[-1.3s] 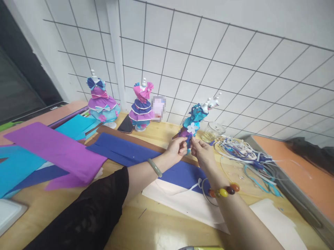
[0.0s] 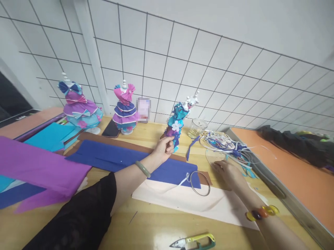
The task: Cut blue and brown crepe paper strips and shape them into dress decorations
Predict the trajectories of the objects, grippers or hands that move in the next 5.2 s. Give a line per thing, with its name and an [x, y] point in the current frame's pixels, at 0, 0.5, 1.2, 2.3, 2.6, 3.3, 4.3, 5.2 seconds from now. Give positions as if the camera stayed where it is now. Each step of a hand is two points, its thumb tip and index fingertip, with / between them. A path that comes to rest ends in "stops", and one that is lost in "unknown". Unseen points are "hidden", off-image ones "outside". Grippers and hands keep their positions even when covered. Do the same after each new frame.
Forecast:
right hand: [214, 165]/[214, 167] [190, 146]/[192, 147] [176, 138]/[176, 138] [176, 138]/[178, 136] [182, 141]/[182, 143] [203, 140]/[200, 138] [191, 141]/[190, 142] [179, 139]/[178, 143]

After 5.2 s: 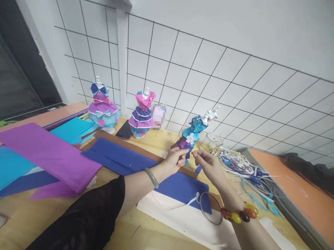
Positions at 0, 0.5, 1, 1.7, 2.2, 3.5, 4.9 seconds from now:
left hand: [189, 150]/[183, 153] [188, 150]/[183, 154] [187, 150]/[183, 154] [186, 149]/[183, 153] [185, 150]/[183, 155] [185, 149]/[182, 155] [182, 152]/[179, 153]
right hand: [194, 153]/[193, 157] [193, 154]/[191, 153] [191, 152]/[190, 151] [189, 150]/[189, 149] [188, 148]/[192, 148] [192, 148]/[190, 150] [232, 187]/[228, 190]

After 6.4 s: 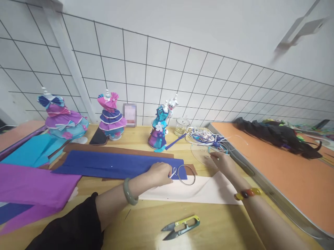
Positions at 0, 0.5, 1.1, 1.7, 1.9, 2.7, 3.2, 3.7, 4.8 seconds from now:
pale pink crepe paper sheet: [190, 190] [190, 190] [190, 190] [190, 190] [190, 190] [193, 189] [190, 188] [179, 190] [145, 174]
coil of thin wire: [186, 175] [186, 175] [188, 174] [188, 154] [188, 149] stops
thin white paper strip: [172, 174] [171, 176] [171, 177] [164, 162] [162, 152] [150, 157] [150, 157] [150, 157] hidden
left hand: [169, 181]/[170, 179] [168, 177]/[169, 179] [167, 184]/[165, 183] [164, 171]/[165, 167] [162, 161]/[164, 155] [174, 204]/[178, 197] [169, 192]/[173, 197] [161, 180]/[168, 187] [165, 200]/[168, 191]
right hand: [212, 157]/[209, 157] [190, 169]/[186, 167] [186, 178]/[186, 183] [184, 148]/[187, 152] [187, 152]/[189, 157] [221, 204]/[215, 201] [234, 204]/[223, 198] [240, 204]/[234, 203] [187, 196]/[184, 196]

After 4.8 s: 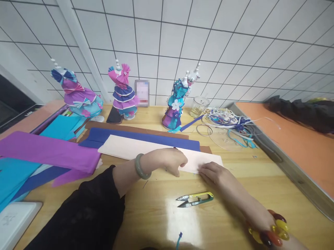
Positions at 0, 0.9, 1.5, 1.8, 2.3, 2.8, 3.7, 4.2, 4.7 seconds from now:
pale pink crepe paper sheet: [159, 151] [165, 157] [162, 163] [162, 164] [156, 166] [156, 163] [150, 164] stops
left hand: [180, 176]/[182, 168] [174, 157]/[181, 153] [168, 149]/[175, 151] [168, 150]/[175, 152] [173, 159]/[175, 151] [173, 161]/[176, 151] stops
right hand: [203, 174]/[198, 174] [221, 160]/[217, 160] [220, 162]/[217, 163] [219, 164]/[216, 164] [218, 156]/[213, 155] [188, 75]/[186, 71] [183, 71]/[185, 73] [180, 70]/[180, 70] [182, 70]/[180, 71]

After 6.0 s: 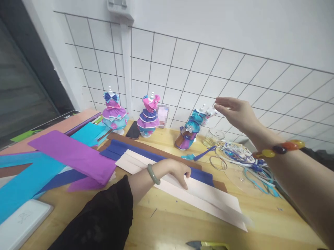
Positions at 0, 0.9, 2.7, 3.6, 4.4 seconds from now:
wide dark blue crepe paper sheet: [154, 157] [154, 157] [206, 174] [189, 183] [192, 185]
pale pink crepe paper sheet: [177, 187] [172, 180] [183, 188] stops
left hand: [187, 191]/[189, 179] [189, 186]/[189, 178] [178, 170]/[183, 164] [194, 183]/[192, 177] [191, 212]/[191, 212]
right hand: [215, 107]/[215, 102] [237, 219]/[228, 207] [242, 188]/[245, 183] [256, 217]/[257, 210] [230, 223]/[223, 209]

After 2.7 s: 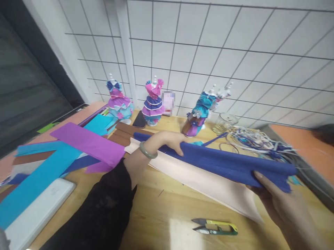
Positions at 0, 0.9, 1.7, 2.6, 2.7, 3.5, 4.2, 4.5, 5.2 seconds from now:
wide dark blue crepe paper sheet: [214, 160] [196, 168] [199, 170] [196, 172] [196, 172] [191, 157] [190, 152] stops
left hand: [184, 156]/[190, 150] [201, 169]/[199, 163] [197, 194]/[197, 194] [187, 162]/[189, 164] [188, 160]/[189, 163] [217, 173]/[213, 164] [210, 167]/[205, 168] [207, 165]/[200, 164] [203, 164]/[195, 162]
right hand: [255, 174]/[259, 169] [269, 203]/[271, 196] [239, 207]/[231, 194] [243, 213]/[235, 206] [243, 213]/[234, 206] [249, 208]/[239, 200] [273, 198]/[264, 200] [266, 191]/[271, 204] [265, 194]/[264, 189]

